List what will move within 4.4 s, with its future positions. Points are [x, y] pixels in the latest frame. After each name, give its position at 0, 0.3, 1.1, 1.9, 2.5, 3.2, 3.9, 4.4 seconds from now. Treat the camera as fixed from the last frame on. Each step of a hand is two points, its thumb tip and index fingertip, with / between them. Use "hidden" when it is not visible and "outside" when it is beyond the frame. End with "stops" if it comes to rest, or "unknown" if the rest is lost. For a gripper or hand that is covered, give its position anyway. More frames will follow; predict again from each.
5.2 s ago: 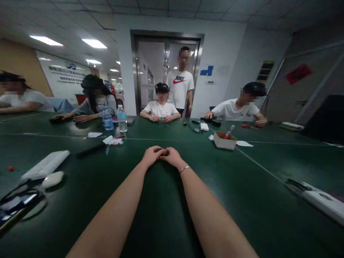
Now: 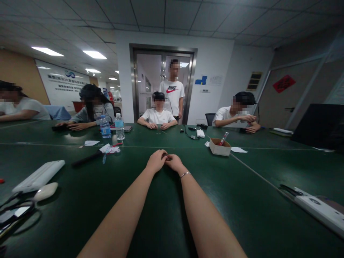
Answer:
left hand: [166, 156]/[167, 155] [165, 156]/[165, 154] [162, 154]/[161, 157] [160, 154]/[160, 163] [161, 154]/[160, 162] [161, 156]/[161, 158] stops
right hand: [163, 162]/[164, 161] [164, 161]/[163, 159] [166, 157]/[166, 154] [165, 163]/[165, 156] stops

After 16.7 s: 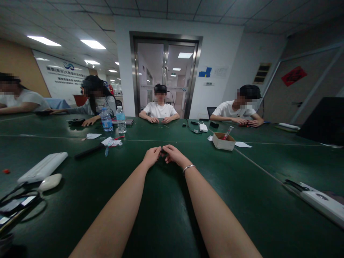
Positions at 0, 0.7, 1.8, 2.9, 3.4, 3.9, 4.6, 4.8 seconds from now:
left hand: [161, 147]/[162, 154] [161, 148]/[162, 154] [162, 148]/[162, 154] [163, 149]/[161, 154] [162, 150]/[163, 148] [162, 147]/[161, 149] [167, 163]/[162, 157] [130, 185]/[130, 175]
right hand: [162, 150]/[163, 149] [161, 151]/[163, 147] [164, 151]/[163, 148] [166, 153]/[165, 148] [165, 153]/[165, 148] [162, 153]/[163, 149] [164, 158]/[169, 155] [183, 167]/[186, 163]

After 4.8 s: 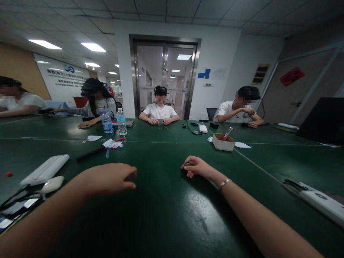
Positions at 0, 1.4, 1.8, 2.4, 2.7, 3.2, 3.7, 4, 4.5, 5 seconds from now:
left hand: [132, 187]/[131, 176] [160, 158]/[160, 158] [164, 155]/[164, 155] [165, 154]/[165, 155] [163, 152]/[163, 152] [166, 152]/[163, 154] [163, 152]/[164, 151] [164, 153]/[164, 152] [165, 153]/[164, 154] [164, 152]/[163, 155]

